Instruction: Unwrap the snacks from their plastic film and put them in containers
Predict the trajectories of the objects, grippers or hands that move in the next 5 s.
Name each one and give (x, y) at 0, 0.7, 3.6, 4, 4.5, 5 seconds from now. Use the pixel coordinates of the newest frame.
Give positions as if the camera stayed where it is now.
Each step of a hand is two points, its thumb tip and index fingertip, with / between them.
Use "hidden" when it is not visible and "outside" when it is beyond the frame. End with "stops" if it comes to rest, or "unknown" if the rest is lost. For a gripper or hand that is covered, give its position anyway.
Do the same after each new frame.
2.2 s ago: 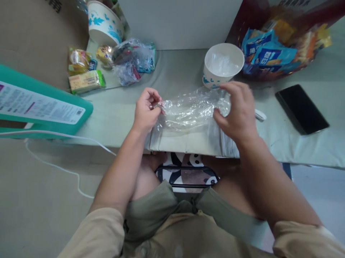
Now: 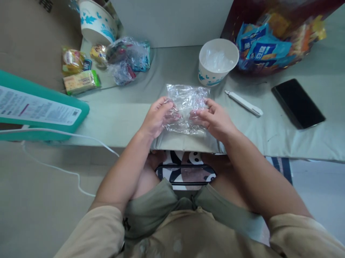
clear plastic film: (187, 109) (187, 116) hidden hidden hidden hidden
red and brown snack packet: (120, 51) (120, 51) hidden (196, 120) (179, 119) (197, 117)
clear plastic film: (124, 50) (124, 50) hidden (197, 118) (181, 118) (201, 118)
left hand: (177, 105)/(173, 107) (176, 114)/(173, 101) unknown
right hand: (193, 109)/(198, 103) (194, 114)/(201, 108) (212, 117)/(212, 112) (197, 127)/(197, 118) (182, 119)/(186, 123) (207, 109)/(203, 102)

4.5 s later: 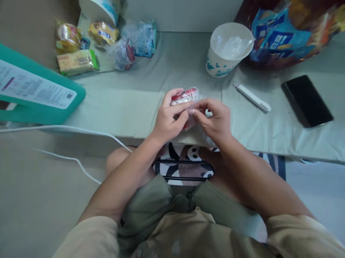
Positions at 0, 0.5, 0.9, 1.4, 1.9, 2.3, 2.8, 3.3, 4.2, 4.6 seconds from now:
red and brown snack packet: (186, 104) (204, 100) (217, 94) (190, 83) (193, 84) (175, 73) (198, 97) (191, 99) (190, 103) (206, 99)
clear plastic film: (188, 103) (212, 104) (226, 92) (194, 79) (195, 79) (179, 68) (200, 90) (193, 94) (192, 97) (188, 100)
white utility knife: (252, 97) (252, 97) (252, 97) (248, 92) (200, 85) (212, 98) (253, 87) stops
left hand: (191, 111)/(194, 103) (209, 106)/(206, 105) (216, 94)/(211, 89) (193, 78)/(185, 78) (195, 81)/(193, 85) (173, 63)/(170, 69) (198, 87)/(192, 87) (159, 70)/(152, 75) (178, 97)/(181, 96) (169, 92)/(175, 92)
right hand: (189, 107)/(191, 112) (216, 96)/(211, 89) (217, 93)/(213, 97) (246, 97)/(249, 94) (198, 94)/(199, 108) (212, 105)/(211, 114) (226, 100)/(225, 89) (230, 103)/(226, 96) (195, 115)/(188, 97) (197, 108)/(198, 87)

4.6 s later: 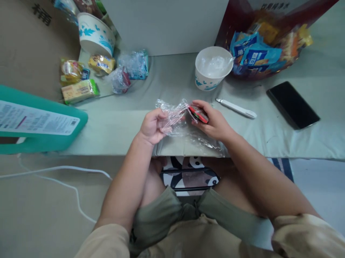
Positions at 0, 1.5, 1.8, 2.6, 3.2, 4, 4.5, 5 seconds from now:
red and brown snack packet: (198, 114) (269, 36) stops
clear plastic film: (181, 122) (180, 126) (184, 124) (189, 121) (184, 128) (192, 127) (191, 129) (188, 130)
left hand: (163, 114)/(169, 113) (162, 100)/(155, 108) (145, 113)/(140, 104) (164, 123)/(168, 125) (164, 126)/(161, 109) (170, 105)/(167, 105) (158, 95)/(154, 97) (184, 109)/(180, 100)
right hand: (191, 123)/(190, 105) (194, 130)/(193, 134) (206, 116)/(204, 110) (194, 157)/(187, 136) (218, 148)/(221, 153) (223, 151)/(228, 156) stops

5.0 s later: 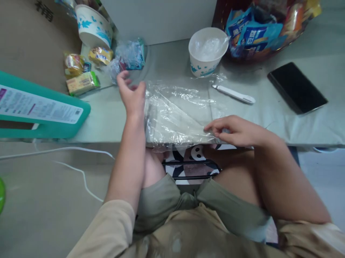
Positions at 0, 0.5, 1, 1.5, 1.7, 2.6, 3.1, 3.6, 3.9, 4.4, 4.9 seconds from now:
clear plastic film: (181, 115) (187, 105) (185, 108) (181, 107) (180, 109) (194, 103) (186, 85) (191, 114) (187, 105) (187, 101) (186, 99)
left hand: (176, 93)/(173, 85) (171, 126)/(175, 126) (155, 118)/(151, 118) (145, 108)/(143, 107) (148, 105)/(140, 99) (138, 91)/(164, 93) (172, 95)/(175, 90) (170, 87)/(174, 96) (179, 100)/(172, 82) (180, 103)/(182, 97) (169, 100)/(167, 90)
right hand: (217, 137)/(221, 140) (227, 99)/(232, 85) (234, 87)/(233, 89) (214, 101)/(222, 86) (215, 105)/(218, 86) (191, 106)/(190, 107) (194, 94)/(192, 92) (202, 89)/(204, 95) (197, 96)/(209, 76) (196, 96)/(199, 96) (196, 102)/(205, 89)

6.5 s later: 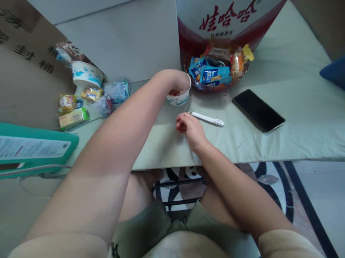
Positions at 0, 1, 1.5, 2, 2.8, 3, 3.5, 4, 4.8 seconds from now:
white utility knife: (206, 119) (206, 119) (206, 119) (206, 119) (197, 118) (193, 116) (156, 126) (187, 121) (201, 121)
blue snack packets: (118, 92) (112, 87) (154, 136) (158, 126) (149, 119) (150, 120) (157, 120) (150, 120) (166, 129)
clear plastic film: (115, 90) (112, 85) (158, 133) (161, 128) (150, 120) (152, 121) (157, 122) (150, 118) (155, 127)
right hand: (180, 117)/(178, 121) (166, 126)/(169, 130) (164, 130)/(168, 126) (166, 132)/(171, 128) (199, 122)/(202, 114) (197, 120)/(199, 117) (161, 127)/(168, 137) (191, 123)/(193, 124) (184, 130)/(179, 130)

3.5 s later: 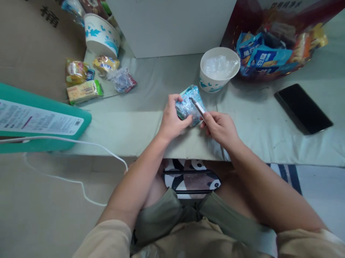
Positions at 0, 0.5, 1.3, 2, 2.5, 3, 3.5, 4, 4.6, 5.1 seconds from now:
white utility knife: (201, 110) (226, 109) (247, 111) stops
blue snack packets: (190, 105) (180, 103) (199, 116) (199, 116) (202, 125) (207, 119) (202, 120) (219, 113) (227, 107) outside
clear plastic film: (189, 106) (180, 101) (185, 112) (195, 118) (207, 134) (197, 137) (194, 139) (195, 123) (173, 101) (180, 101)
left hand: (191, 118)/(180, 102) (177, 107)/(166, 99) (174, 105)/(170, 108) (181, 128)/(180, 132) (195, 131)/(198, 119) (200, 121)/(193, 120) (193, 114)/(191, 123) (193, 102)/(191, 116) (148, 86)/(163, 102) (150, 90)/(150, 108)
right hand: (200, 112)/(200, 125) (227, 112)/(225, 115) (220, 120)/(212, 119) (211, 128)/(208, 133) (212, 141)/(216, 148) (206, 122)/(205, 129) (202, 122)/(205, 123) (213, 122)/(212, 112) (223, 116)/(216, 109) (324, 42)/(330, 15)

